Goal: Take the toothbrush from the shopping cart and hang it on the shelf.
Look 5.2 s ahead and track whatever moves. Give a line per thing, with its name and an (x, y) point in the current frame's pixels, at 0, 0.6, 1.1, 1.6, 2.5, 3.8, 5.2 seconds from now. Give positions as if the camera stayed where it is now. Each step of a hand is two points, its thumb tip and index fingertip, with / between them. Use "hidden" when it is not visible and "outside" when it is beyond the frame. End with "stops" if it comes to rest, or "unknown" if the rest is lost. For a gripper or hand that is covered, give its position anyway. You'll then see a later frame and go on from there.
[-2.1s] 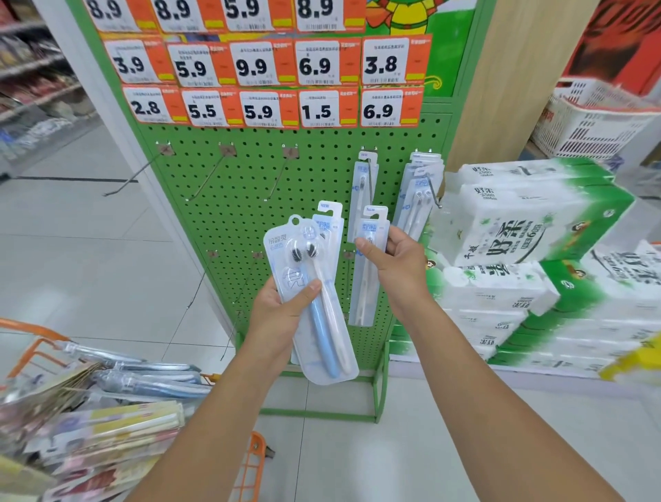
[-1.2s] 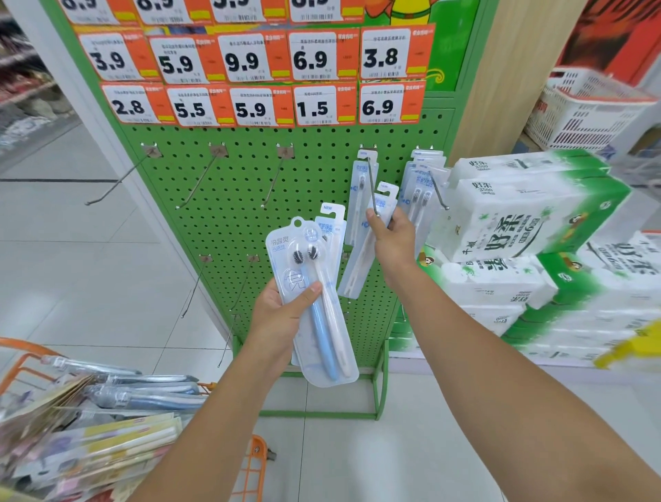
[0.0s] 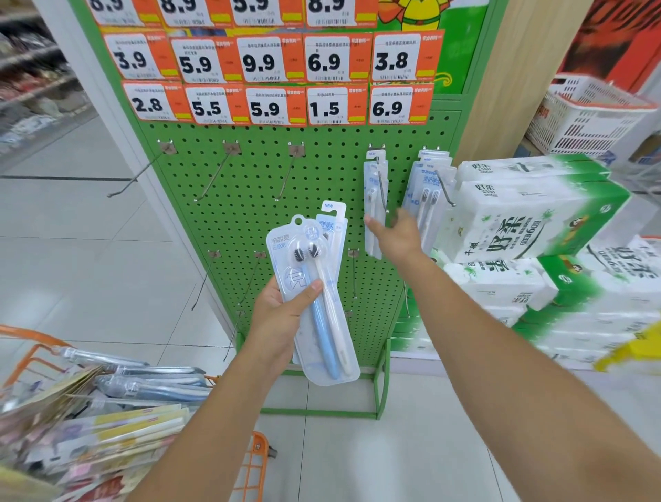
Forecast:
slim single toothbrush pack: (374, 209) (373, 191) (373, 191) (373, 191) hidden hidden hidden
slim single toothbrush pack: (333, 232) (379, 276) (376, 254) (377, 255) (371, 216) stops
blue and white toothbrush twin pack: (314, 302) (324, 304) (320, 302) (320, 299) (315, 293) (293, 211) hidden
left hand: (322, 286)/(314, 270) (335, 293)/(330, 282) (331, 290)/(324, 279) (330, 288)/(323, 277) (324, 282)/(318, 270) (273, 257)/(260, 243) (15, 444)/(1, 442)
right hand: (365, 214)/(390, 211) (388, 245)/(388, 270) (378, 235)/(379, 255) (382, 237)/(381, 256) (378, 200)/(392, 227) (298, 196)/(304, 200) (58, 427)/(57, 384)

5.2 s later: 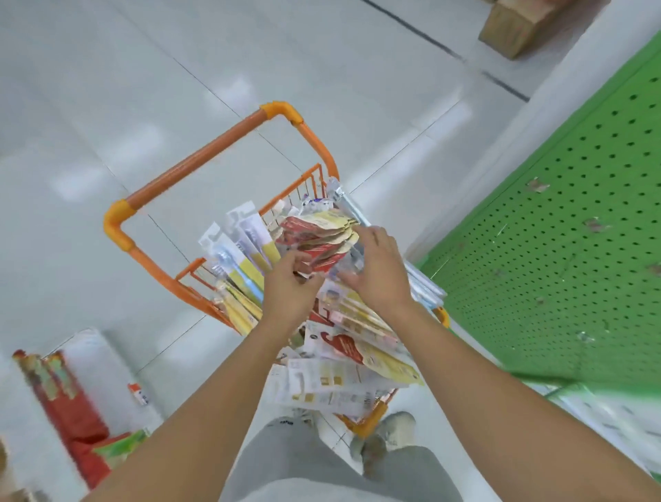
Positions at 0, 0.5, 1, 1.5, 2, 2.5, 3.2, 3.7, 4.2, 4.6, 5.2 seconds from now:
slim single toothbrush pack: hidden hidden (379, 268) (337, 226) (313, 254) (437, 254) outside outside outside outside outside
blue and white toothbrush twin pack: hidden hidden hidden (383, 272) (379, 277) (501, 315) outside outside outside outside outside
left hand: (321, 269)/(312, 258) (318, 287)/(313, 257) (344, 266)/(326, 240) (346, 229)/(348, 233) (323, 243)/(325, 240) (487, 299)/(481, 272) outside outside outside outside outside
right hand: (340, 271)/(353, 232) (347, 267)/(337, 243) (372, 242)/(372, 246) (393, 240)/(396, 242) (381, 269)/(394, 280) (572, 269)/(557, 261) outside outside outside outside outside

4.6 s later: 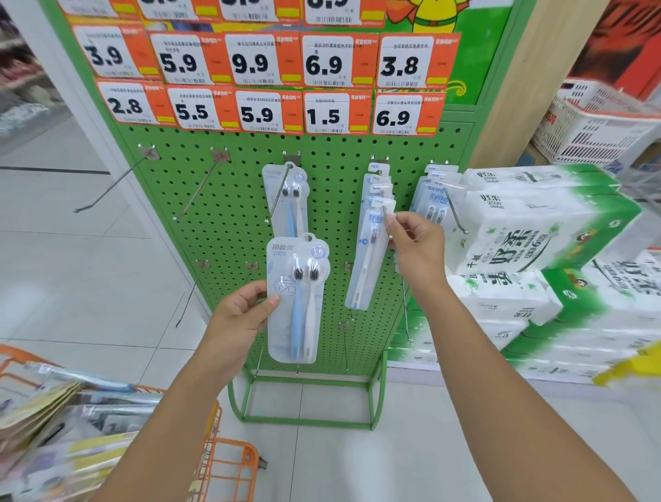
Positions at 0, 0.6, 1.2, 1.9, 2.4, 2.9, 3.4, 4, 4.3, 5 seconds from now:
slim single toothbrush pack: (369, 255) (377, 239) stops
blue and white toothbrush twin pack: (295, 300) (288, 293) (272, 275) (288, 207) stops
blue and white toothbrush twin pack: hidden hidden hidden hidden (100, 413) (115, 405) (108, 389) (307, 382) (299, 358) (264, 293)
blue and white toothbrush twin pack: hidden hidden hidden hidden hidden (116, 418) (91, 357) (237, 375) (231, 360) (205, 296)
left hand: (276, 299)/(284, 287) (268, 295)/(273, 284) (247, 274)/(250, 265) (183, 384)/(188, 381) outside (46, 455)/(48, 453) (95, 387)/(108, 378) (260, 366)/(261, 357) (245, 347)/(243, 338) (214, 284)/(215, 279)
right hand: (388, 216)/(383, 230) (320, 292)/(321, 282) (288, 259)/(280, 261) (265, 299)/(270, 290) (116, 429)/(127, 400) (149, 413)/(145, 403) (92, 410)/(113, 385) (311, 370)/(310, 368) (302, 332)/(305, 328) (272, 277)/(282, 291)

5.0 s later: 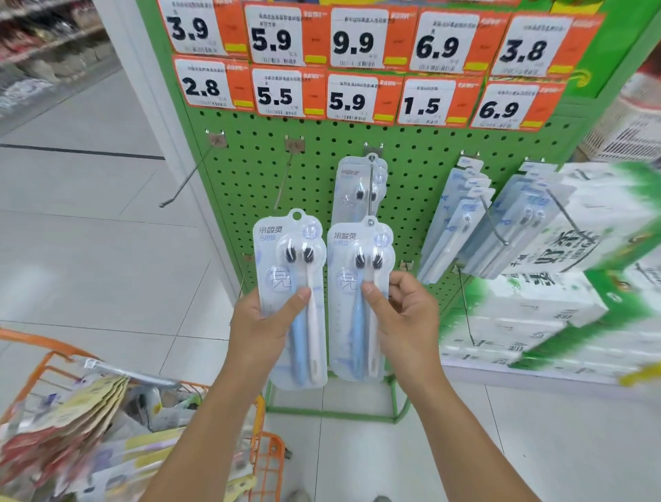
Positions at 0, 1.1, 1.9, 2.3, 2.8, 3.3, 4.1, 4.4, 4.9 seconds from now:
blue and white toothbrush twin pack: (359, 300) (360, 198) hidden hidden hidden hidden hidden hidden hidden
blue and white toothbrush twin pack: (292, 300) (359, 293) (361, 228) (353, 227) stops
left hand: (307, 289)/(304, 282) (351, 291)/(354, 280) (330, 283)/(331, 274) (161, 479)/(167, 480) outside outside/(9, 485) outside/(49, 479) outside/(3, 472) outside
right hand: (367, 282)/(381, 299) (378, 282)/(373, 272) (380, 228)/(382, 225) (227, 474)/(223, 442) outside/(103, 467) (98, 464)/(45, 460) (94, 474)/(68, 465) (58, 477)/(34, 455) (1, 416)/(16, 391)

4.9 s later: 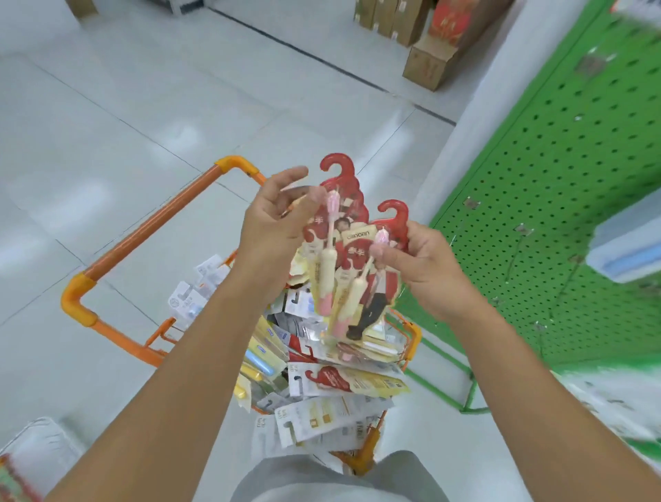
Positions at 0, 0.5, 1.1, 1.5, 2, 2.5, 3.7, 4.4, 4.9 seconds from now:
red and yellow toothbrush card: (367, 277) (530, 304) (655, 255) (625, 203) outside outside hidden hidden hidden
red and yellow toothbrush card: (328, 233) (479, 241) (522, 230) (562, 243) (611, 251) (599, 196) (616, 182) stops
red and yellow toothbrush card: hidden hidden hidden hidden hidden hidden (343, 349) (360, 378) (459, 327)
red and yellow toothbrush card: hidden hidden hidden hidden hidden hidden hidden (320, 362) (365, 323)
left hand: (321, 194)/(314, 180) (507, 270)/(496, 254) (542, 243)/(531, 235) (578, 243)/(563, 246) (609, 253)/(601, 255) (588, 228)/(552, 208) (320, 380)/(315, 348) (324, 348)/(322, 342) (356, 256)/(350, 263)
right hand: (368, 251)/(365, 235) (559, 272)/(548, 272) outside (651, 195)/(637, 199) outside (640, 196)/(626, 200) (368, 366)/(358, 352) (363, 374)/(358, 347) (457, 289)/(446, 272)

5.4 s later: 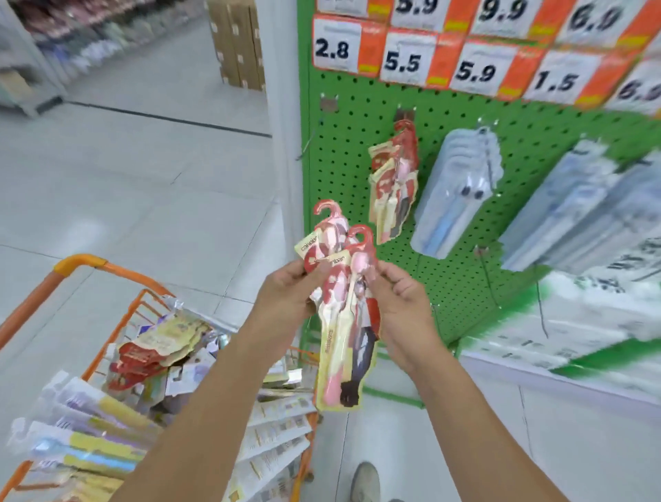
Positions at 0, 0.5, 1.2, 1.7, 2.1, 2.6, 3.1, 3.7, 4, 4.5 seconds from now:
red and yellow toothbrush card: (348, 321) (395, 257) (391, 186) (412, 163) (412, 163) hidden hidden hidden hidden hidden
red and yellow toothbrush card: (322, 254) (329, 267) (353, 259) (380, 244) (381, 227) (386, 188) (379, 221) hidden hidden hidden
left hand: (330, 262)/(338, 266) (317, 237)/(331, 237) (343, 230)/(353, 234) (375, 217)/(379, 215) (367, 213)/(364, 211) (318, 262)/(319, 260) (197, 416)/(189, 405) (197, 440)/(184, 420) (183, 449)/(188, 418) (89, 405)/(82, 391)
right hand: (365, 276)/(353, 270) (414, 225)/(401, 218) (403, 184)/(392, 218) (403, 232)/(395, 225) (404, 213)/(396, 214) (391, 222)/(398, 232) (258, 404)/(264, 392) (247, 388)/(247, 391) (210, 439)/(216, 415) (134, 395)/(146, 355)

